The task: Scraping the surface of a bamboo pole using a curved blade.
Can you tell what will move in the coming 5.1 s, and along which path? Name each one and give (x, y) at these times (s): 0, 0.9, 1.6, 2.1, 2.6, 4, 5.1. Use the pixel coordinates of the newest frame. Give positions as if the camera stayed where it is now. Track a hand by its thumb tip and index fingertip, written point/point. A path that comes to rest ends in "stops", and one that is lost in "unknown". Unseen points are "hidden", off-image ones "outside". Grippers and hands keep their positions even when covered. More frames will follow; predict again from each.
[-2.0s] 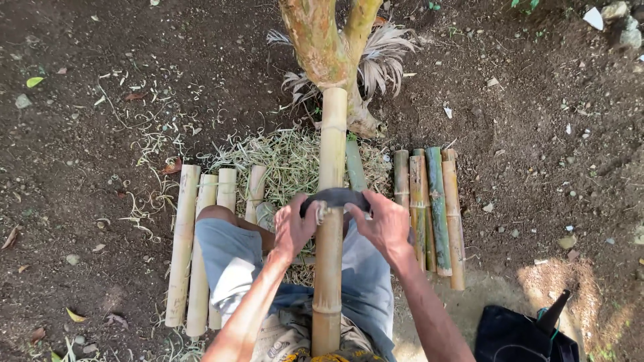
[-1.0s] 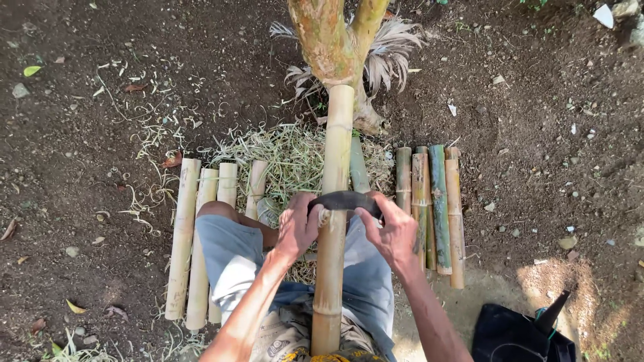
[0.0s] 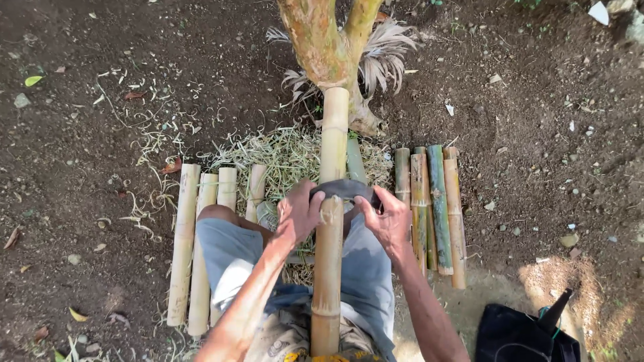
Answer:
curved dark sickle blade: (347, 188) (352, 131) (349, 164) (350, 185) (351, 143) (354, 180) (352, 194)
left hand: (319, 194)/(313, 192) (329, 131)/(322, 127) (323, 164)/(317, 167) (324, 184)/(319, 180) (329, 140)/(322, 136) (332, 179)/(324, 181) (331, 192)/(323, 188)
right hand: (357, 198)/(368, 192) (362, 143)/(371, 141) (360, 174)/(373, 166) (357, 198)/(372, 187) (359, 155)/(366, 149) (360, 193)/(368, 191) (354, 205)/(365, 193)

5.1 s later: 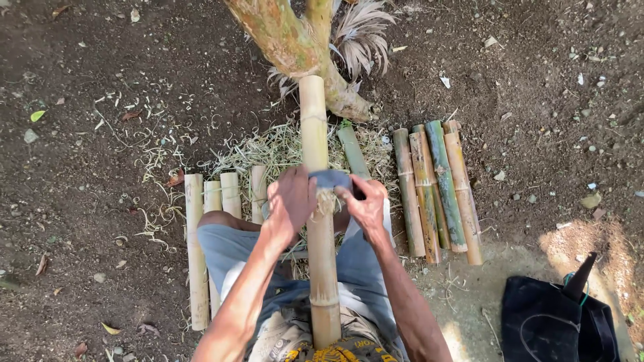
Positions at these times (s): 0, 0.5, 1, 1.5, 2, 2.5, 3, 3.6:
curved dark sickle blade: (335, 179) (338, 162) (344, 194) (386, 193) (385, 190) (387, 192) stops
left hand: (313, 180)/(305, 178) (321, 161)/(312, 157) (316, 184)/(311, 182) (331, 225)/(335, 221) (302, 227)/(302, 228) (304, 206)/(305, 186) (321, 229)/(310, 216) (305, 220)/(311, 207)
right hand: (339, 190)/(350, 176) (338, 173)/(345, 163) (347, 206)/(355, 195) (387, 197)/(377, 199) (389, 196)/(378, 199) (394, 196)/(382, 198) (402, 199)/(389, 200) (394, 202)/(381, 206)

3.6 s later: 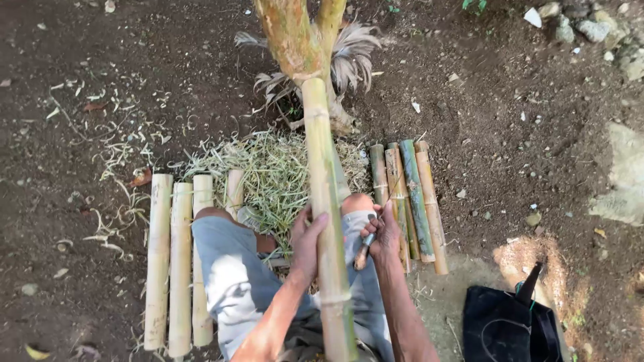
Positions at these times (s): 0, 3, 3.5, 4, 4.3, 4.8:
curved dark sickle blade: (382, 199) (386, 177) (389, 176) (385, 179) (380, 178) (349, 141)
long bamboo pole: (326, 216) hidden hidden (324, 200) (332, 205) (339, 211)
right hand: (392, 205)/(378, 208) (384, 197)/(378, 209) (387, 195)/(380, 206) (381, 201)/(373, 211) (381, 196)/(374, 209) (352, 148)/(370, 155)

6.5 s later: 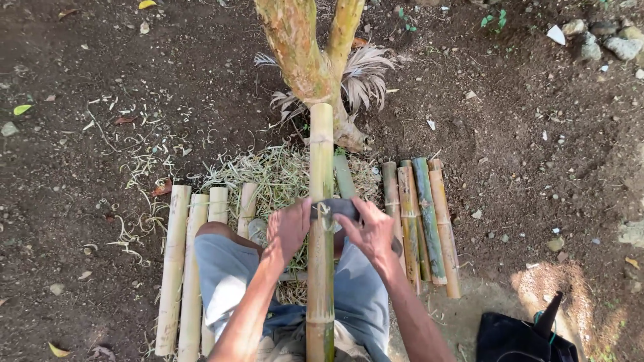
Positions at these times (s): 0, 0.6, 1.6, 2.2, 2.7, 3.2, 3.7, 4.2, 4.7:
curved dark sickle blade: (336, 208) (333, 172) (339, 215) (336, 178) (338, 216) (380, 199) (383, 200) (379, 199) (376, 201)
left hand: (307, 198)/(305, 213) (310, 160)/(303, 176) (313, 199)/(307, 206) (319, 168)/(306, 178) (314, 197)/(305, 206) (344, 223)/(345, 218) (282, 249)/(287, 253) (251, 248)/(250, 237) (237, 253)/(226, 238)
right hand: (336, 214)/(351, 198) (332, 180)/(348, 170) (335, 217)/(347, 204) (336, 187)/(349, 179) (338, 225)/(351, 213) (378, 218)/(371, 227) (379, 217)/(375, 227) (377, 219)/(374, 231) (376, 222)/(371, 224)

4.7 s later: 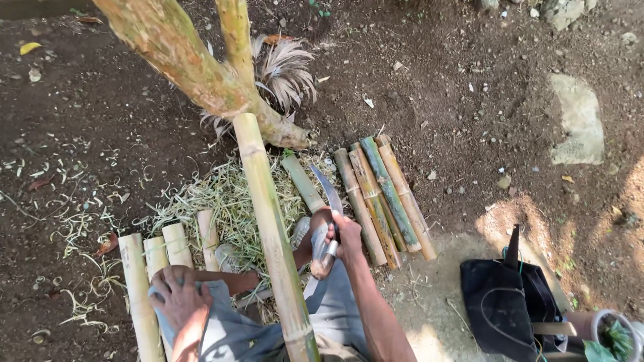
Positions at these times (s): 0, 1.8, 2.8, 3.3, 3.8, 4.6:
curved dark sickle blade: (330, 192) hidden hidden hidden hidden (351, 212)
right hand: (335, 212)/(332, 215) outside (590, 326)/(557, 307) outside/(612, 250) (513, 170)/(496, 157) (357, 232)/(355, 241)

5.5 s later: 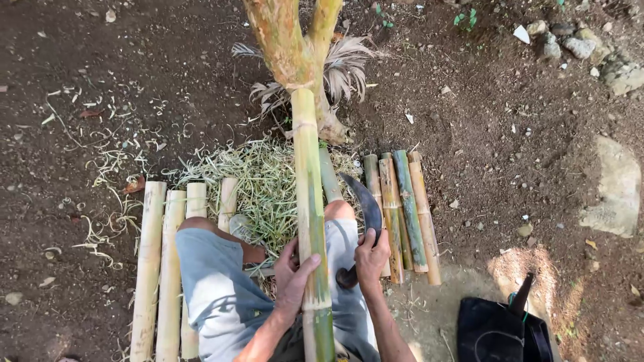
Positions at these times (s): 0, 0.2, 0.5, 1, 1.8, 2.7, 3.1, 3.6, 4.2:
curved dark sickle blade: (369, 208) (365, 204) (365, 208) (360, 204) hidden (315, 165) (314, 149) (314, 182) (315, 168)
left hand: (315, 257)/(307, 237) (311, 249)/(320, 238) (317, 252)/(322, 240) (308, 261)/(307, 244) (297, 274)/(300, 261) (270, 158)/(267, 151) (291, 133)/(291, 139) (285, 168)/(288, 185) (289, 155)/(288, 171)
right hand: (371, 229)/(366, 238) (369, 230)/(364, 240) (368, 233)/(363, 242) (364, 233)/(360, 238) (259, 253)/(245, 237) (327, 175)/(340, 176) (311, 162)/(335, 153) (315, 194)/(333, 176) (317, 178)/(334, 164)

